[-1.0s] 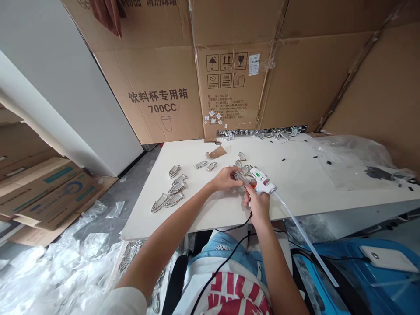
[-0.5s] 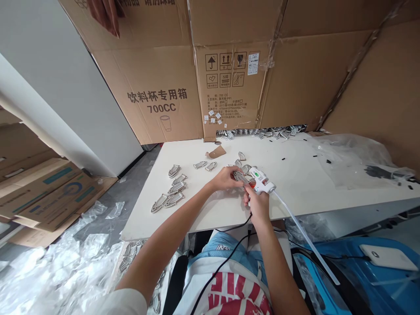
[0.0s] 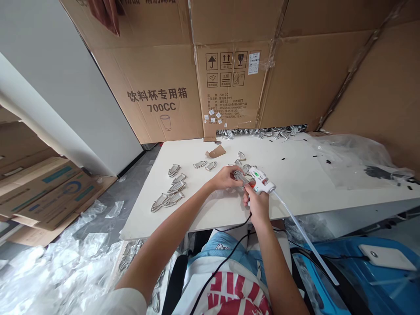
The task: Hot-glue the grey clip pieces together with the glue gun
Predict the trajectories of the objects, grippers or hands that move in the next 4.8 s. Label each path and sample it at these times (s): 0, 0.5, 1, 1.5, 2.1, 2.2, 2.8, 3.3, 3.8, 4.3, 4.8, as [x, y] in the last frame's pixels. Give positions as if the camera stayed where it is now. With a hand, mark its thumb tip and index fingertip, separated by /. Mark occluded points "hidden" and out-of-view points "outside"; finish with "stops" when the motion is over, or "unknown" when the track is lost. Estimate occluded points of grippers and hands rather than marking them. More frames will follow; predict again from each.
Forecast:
left hand: [241, 184]/[244, 177] [238, 177]/[245, 174] [233, 161]/[235, 164] [237, 159]/[234, 168] [247, 176]/[245, 169] [248, 178]/[245, 171] [246, 181]/[246, 173] [244, 183]/[244, 174] stops

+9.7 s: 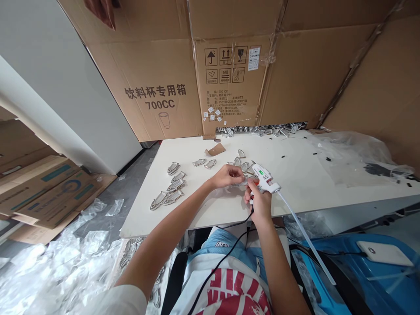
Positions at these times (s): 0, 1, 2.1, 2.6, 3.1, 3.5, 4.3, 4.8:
grey clip piece: [246, 179] [242, 174] [242, 174] [243, 174] [244, 175] [236, 163] hidden hidden
left hand: [247, 181]/[242, 182] [247, 180]/[245, 179] [247, 180]/[244, 178] [246, 179]/[245, 176] [249, 185]/[250, 173] [240, 167]/[237, 162] [215, 158]/[211, 157] [222, 147]/[221, 157]

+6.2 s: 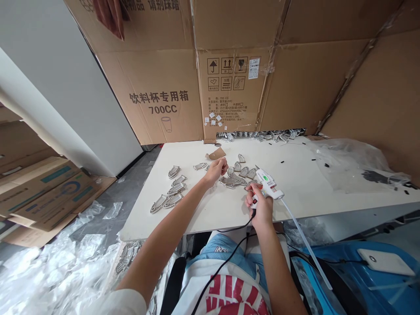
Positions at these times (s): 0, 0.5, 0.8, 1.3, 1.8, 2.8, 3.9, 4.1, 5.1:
white hot glue gun: [268, 185] [268, 185] [268, 184] [268, 185] [268, 184] [257, 182] [255, 182] [254, 182] [258, 182]
grey clip piece: hidden hidden [227, 182] [231, 180] [233, 181] [238, 169] [237, 168] [237, 169] [234, 164]
left hand: [228, 157]/[224, 167] [230, 158]/[229, 163] [225, 159]/[222, 164] [236, 180]/[234, 179] [235, 182]/[232, 180] [241, 170]/[234, 170] [241, 171]/[234, 170] [241, 172]/[235, 170] [235, 168]/[230, 158]
right hand: [252, 183]/[253, 188] [252, 184]/[253, 188] [252, 184]/[253, 188] [252, 184]/[254, 188] [252, 183]/[253, 188] [244, 184]/[247, 189] stops

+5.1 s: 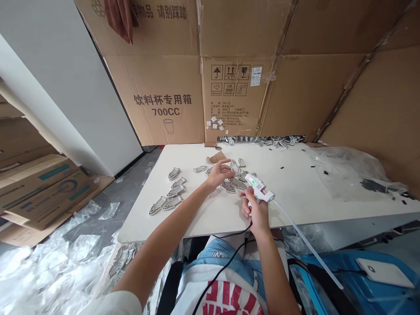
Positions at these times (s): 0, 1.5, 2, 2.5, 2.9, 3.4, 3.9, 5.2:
left hand: [236, 172]/[231, 162] [238, 175]/[235, 172] [238, 176]/[235, 173] [239, 176]/[235, 173] [238, 176]/[235, 173] [239, 175]/[234, 173] [234, 167]/[229, 165] [217, 171]/[218, 168]

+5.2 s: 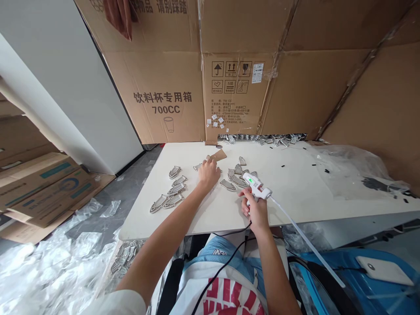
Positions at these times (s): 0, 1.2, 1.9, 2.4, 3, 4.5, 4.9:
grey clip piece: [228, 185] [232, 179] [238, 171] [239, 171] [239, 170] [234, 168] [236, 168]
left hand: [218, 169]/[218, 166] [238, 184]/[235, 181] [240, 176]/[237, 171] [241, 176]/[237, 171] [241, 175]/[237, 171] [238, 172]/[233, 169] [236, 170]/[231, 168]

